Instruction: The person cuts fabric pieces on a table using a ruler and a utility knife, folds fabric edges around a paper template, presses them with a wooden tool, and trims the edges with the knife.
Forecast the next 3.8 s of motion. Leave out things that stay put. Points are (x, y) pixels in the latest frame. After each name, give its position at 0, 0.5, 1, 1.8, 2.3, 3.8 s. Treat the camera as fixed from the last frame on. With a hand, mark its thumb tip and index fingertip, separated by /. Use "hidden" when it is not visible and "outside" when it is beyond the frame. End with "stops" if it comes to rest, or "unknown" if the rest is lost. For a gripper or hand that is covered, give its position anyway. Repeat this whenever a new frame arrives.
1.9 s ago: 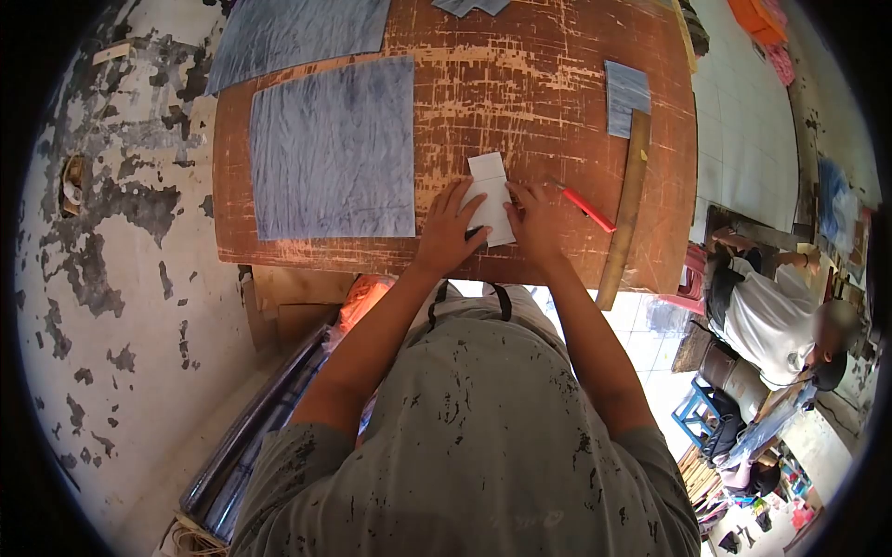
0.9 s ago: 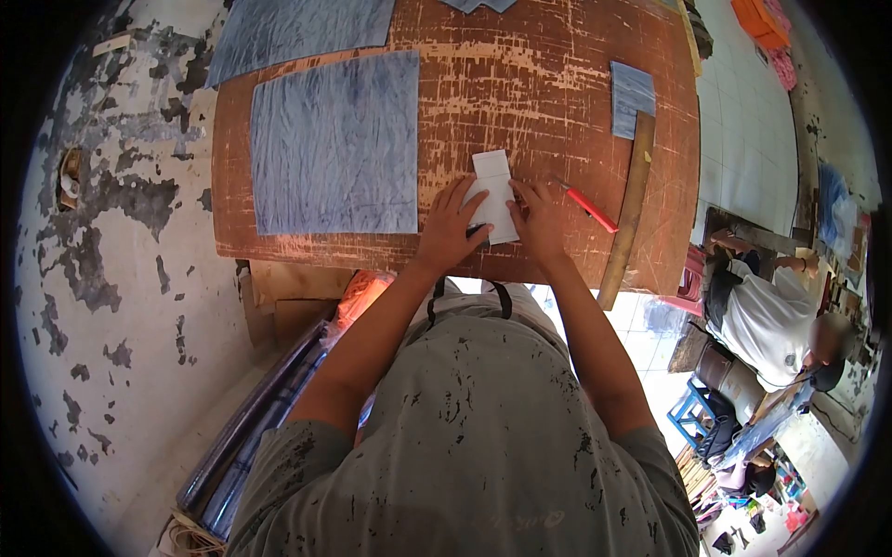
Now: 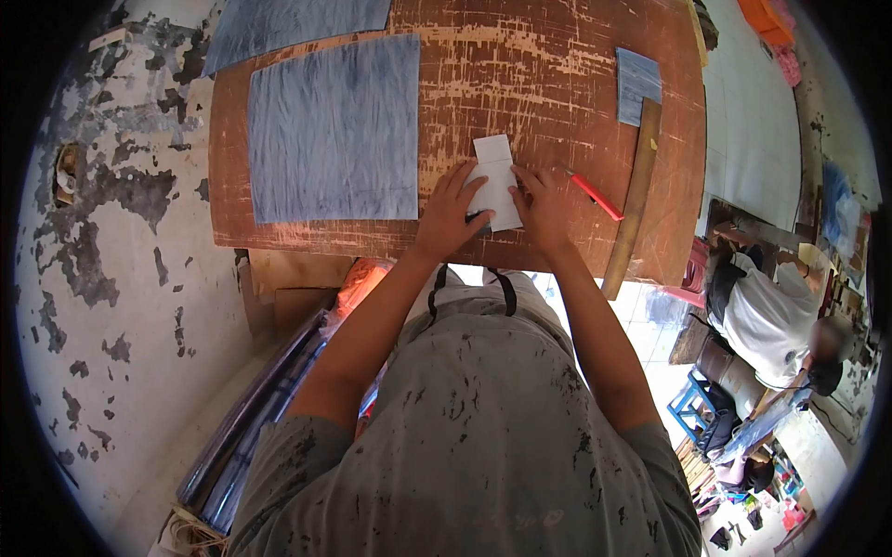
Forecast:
left hand: (493, 215)/(484, 179) (493, 214)/(483, 179) (469, 200)/(475, 175) (460, 211)/(459, 183) (461, 211)/(456, 181) (464, 213)/(468, 189)
right hand: (512, 191)/(514, 169) (511, 190)/(513, 168) (512, 190)/(514, 167) (511, 191)/(511, 167) (511, 190)/(513, 168) (623, 290)/(646, 276)

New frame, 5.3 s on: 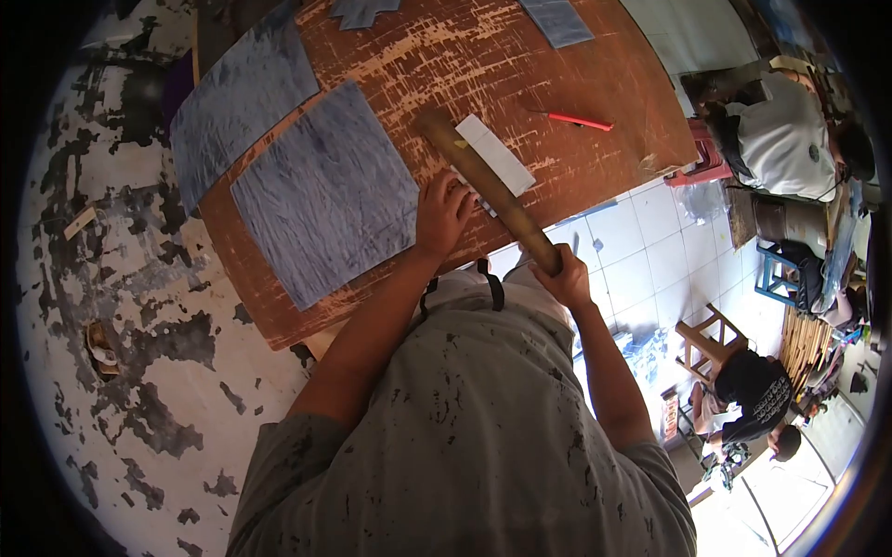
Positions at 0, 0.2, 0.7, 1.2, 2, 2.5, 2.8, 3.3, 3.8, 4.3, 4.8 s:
left hand: (475, 200)/(468, 190) (476, 199)/(468, 189) (483, 204)/(469, 186) (492, 212)/(472, 173) (502, 214)/(476, 168) (502, 220)/(476, 164) stops
right hand: (531, 267)/(552, 250) (531, 267)/(551, 249) (532, 270)/(551, 252) (559, 237)/(569, 224) (523, 197)/(514, 170) stops

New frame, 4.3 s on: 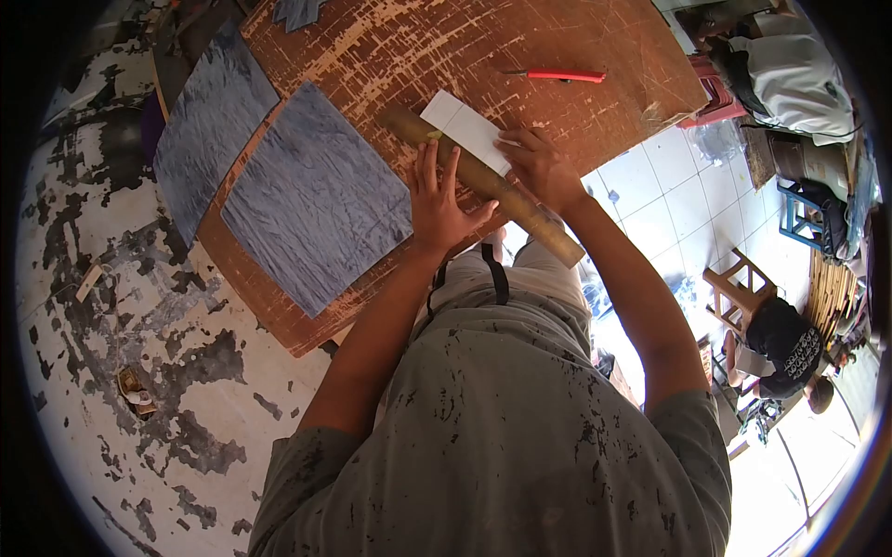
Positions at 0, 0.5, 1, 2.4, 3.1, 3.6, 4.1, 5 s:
red utility knife: (560, 75) (560, 75) (560, 75) (514, 179) (506, 185) hidden hidden hidden
left hand: (496, 203)/(457, 147) (499, 204)/(458, 146) (500, 204)/(449, 143) (495, 204)/(436, 139) (494, 203)/(436, 140) unknown
right hand: (516, 168)/(498, 143) (517, 172)/(499, 145) (515, 170)/(498, 145) (506, 193)/(517, 180) (502, 187)/(510, 177) (510, 196)/(512, 185) (504, 199)/(523, 193) (505, 185)/(513, 180)

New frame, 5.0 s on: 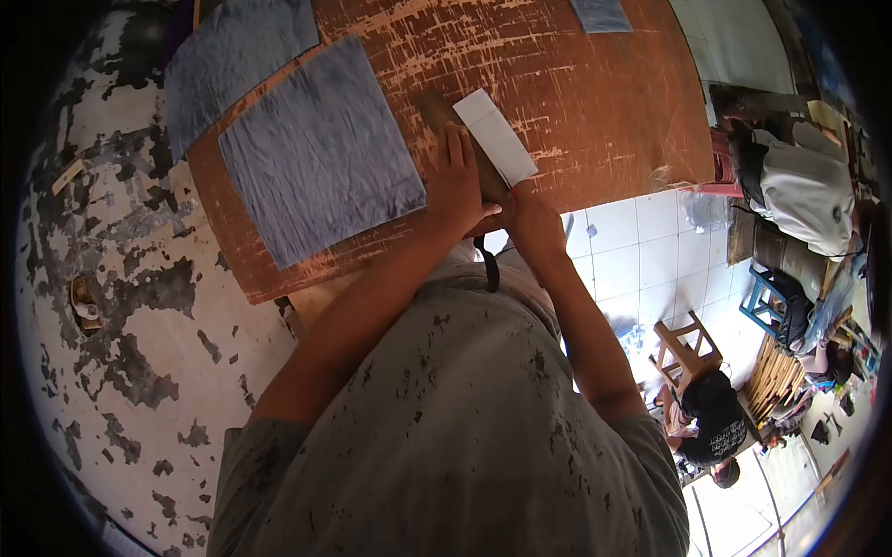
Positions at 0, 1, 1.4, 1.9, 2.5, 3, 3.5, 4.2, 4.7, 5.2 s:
white paper template: (493, 136) (493, 136) (493, 136) (493, 136) (493, 136) (493, 136) (493, 136) (493, 136) (509, 124) (577, 38)
red utility knife: hidden hidden hidden (525, 196) (512, 194) (514, 194) (528, 192) (550, 190) (561, 132) (563, 195)
right hand: (511, 196)/(518, 194) (506, 211)/(515, 203) (515, 217)/(523, 215) (522, 208)/(531, 208) (508, 197)/(517, 194) (509, 196)/(517, 195) (507, 198)/(515, 197) (539, 193)/(549, 188) (542, 146)/(557, 143) (551, 197)/(569, 192)

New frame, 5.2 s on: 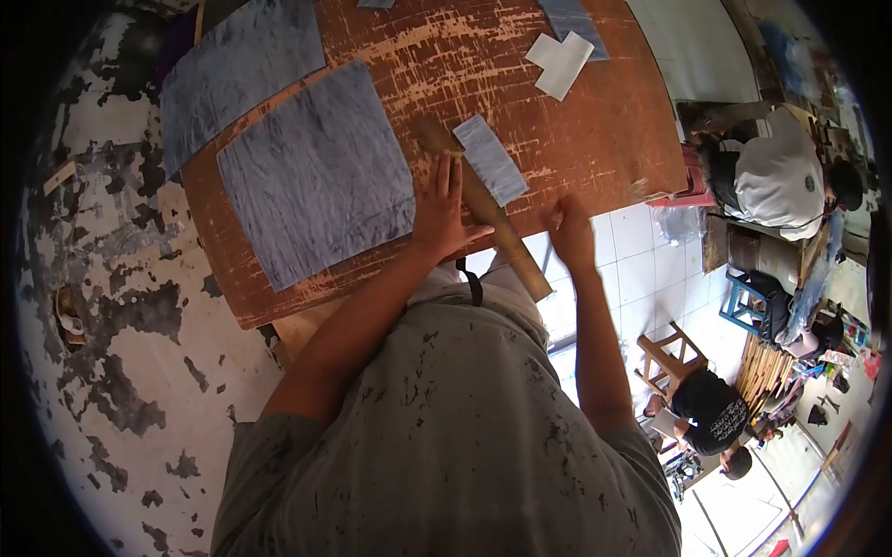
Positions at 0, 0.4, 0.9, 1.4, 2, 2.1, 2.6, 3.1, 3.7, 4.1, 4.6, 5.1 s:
red utility knife: (555, 209) (532, 263) (537, 267) (537, 267) (516, 213) (512, 206) (506, 208) (506, 209) (505, 210) (505, 210) (509, 210) (514, 210)
right hand: (544, 212)/(559, 206) (516, 278)/(532, 258) (524, 275)/(538, 254) (524, 275)/(538, 255) (512, 213)/(517, 210) (506, 207)/(512, 205) (503, 209)/(511, 211) (502, 220)/(508, 213) (514, 216)/(517, 218) (503, 206)/(510, 211) (505, 219)/(508, 213) (511, 213)/(513, 215)

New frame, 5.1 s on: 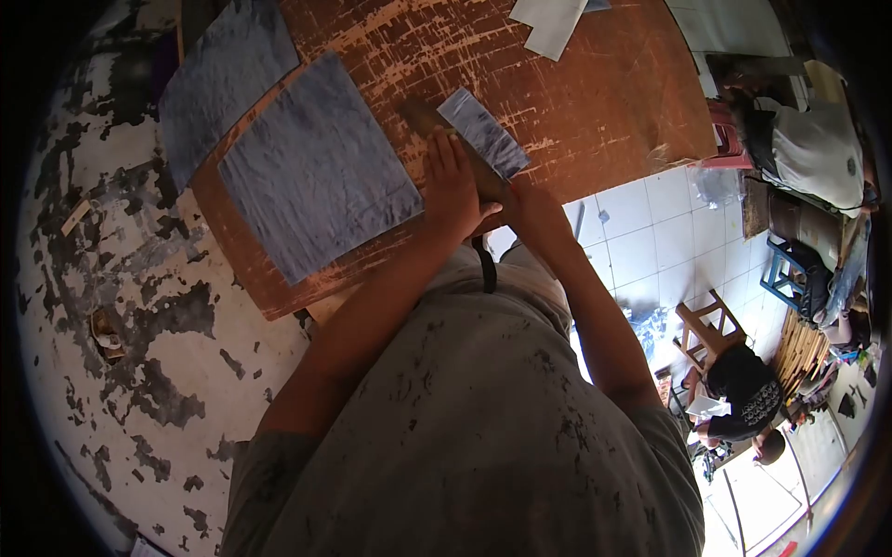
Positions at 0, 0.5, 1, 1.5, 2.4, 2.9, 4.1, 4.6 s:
right hand: (508, 194)/(514, 194) (502, 189)/(512, 191) (519, 217)/(527, 214) (503, 187)/(513, 190) (521, 222)/(518, 203) (502, 188)/(513, 190) (519, 222)/(522, 211) (506, 205)/(513, 196)

